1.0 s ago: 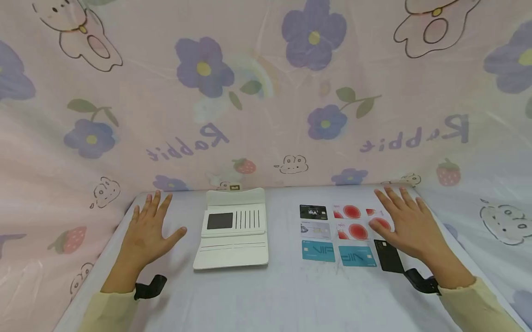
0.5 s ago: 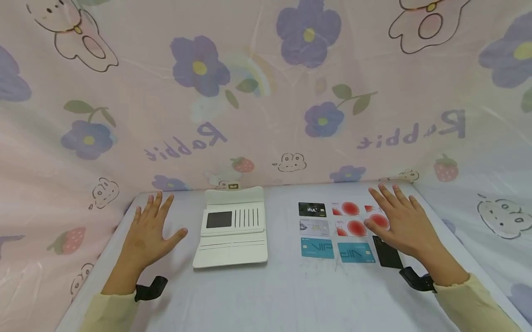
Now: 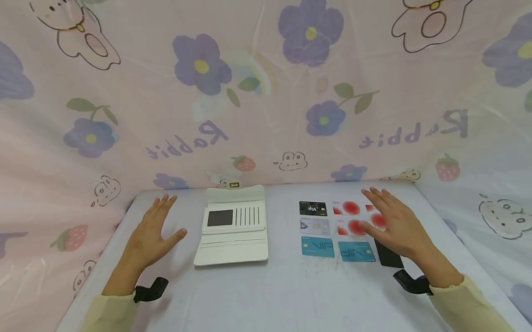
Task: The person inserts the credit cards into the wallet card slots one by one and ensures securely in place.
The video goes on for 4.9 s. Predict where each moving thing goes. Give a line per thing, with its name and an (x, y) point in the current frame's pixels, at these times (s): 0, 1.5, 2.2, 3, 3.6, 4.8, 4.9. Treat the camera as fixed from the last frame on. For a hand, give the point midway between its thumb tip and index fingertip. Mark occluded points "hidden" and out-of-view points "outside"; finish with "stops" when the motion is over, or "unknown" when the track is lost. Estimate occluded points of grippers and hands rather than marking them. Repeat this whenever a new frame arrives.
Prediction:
left hand: (182, 214) (194, 235) (198, 238) (204, 242) stops
right hand: (364, 209) (341, 228) (329, 243) stops

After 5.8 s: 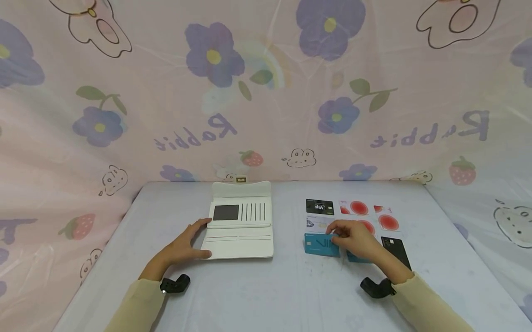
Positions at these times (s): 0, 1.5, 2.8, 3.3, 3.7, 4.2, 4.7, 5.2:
teal VIP card: (322, 244) (282, 221) (240, 218) (232, 218) (230, 218) (229, 220) (227, 222) (225, 224)
right hand: (333, 239) (297, 221) (253, 221) (246, 221) (242, 221) (241, 223) (239, 224) (237, 225)

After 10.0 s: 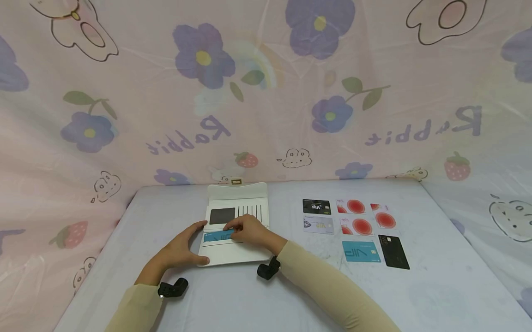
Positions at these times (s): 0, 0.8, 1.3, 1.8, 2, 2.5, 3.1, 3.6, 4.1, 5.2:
right hand: (229, 235) (231, 238) (230, 238) (230, 236) (232, 233) (249, 227) (278, 219) (302, 218) (317, 219) (318, 225)

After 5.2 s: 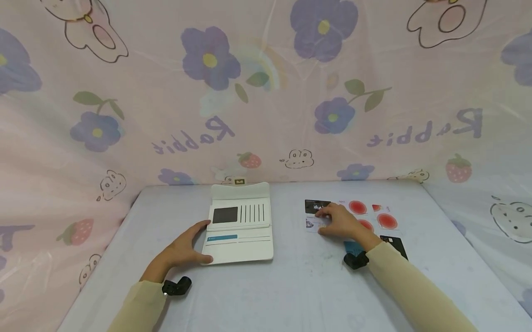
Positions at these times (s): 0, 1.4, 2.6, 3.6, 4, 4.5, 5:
pale lavender card: (319, 225) (320, 223) (300, 216) (273, 216) (258, 222) (238, 225) (230, 225)
right hand: (320, 225) (323, 218) (308, 211) (284, 213) (270, 218) (251, 224) (244, 227)

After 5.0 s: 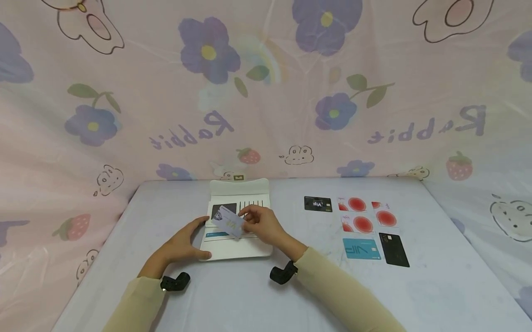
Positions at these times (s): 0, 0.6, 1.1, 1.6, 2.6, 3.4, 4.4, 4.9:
pale lavender card: (229, 221) (227, 222) (226, 221) (226, 223) (222, 226) (219, 229) stops
right hand: (243, 223) (240, 223) (240, 224) (238, 225) (233, 226) stops

